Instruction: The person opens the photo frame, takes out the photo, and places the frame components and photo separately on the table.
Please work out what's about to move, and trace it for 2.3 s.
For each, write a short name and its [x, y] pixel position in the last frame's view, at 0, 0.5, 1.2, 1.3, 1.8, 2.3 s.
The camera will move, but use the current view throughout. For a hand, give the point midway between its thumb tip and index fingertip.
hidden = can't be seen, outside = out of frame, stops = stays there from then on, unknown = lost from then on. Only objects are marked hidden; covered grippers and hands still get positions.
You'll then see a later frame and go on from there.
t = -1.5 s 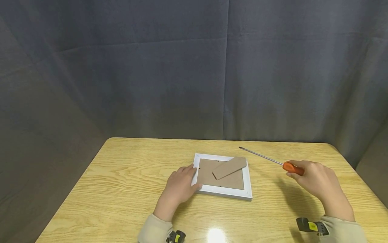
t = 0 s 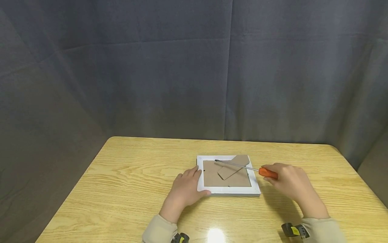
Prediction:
orange-handled screwdriver: [258, 170] [251, 174] [249, 176] [249, 176] [248, 175] [246, 167]
right hand: [261, 171] [255, 174] [253, 176] [253, 175] [252, 175] [252, 166]

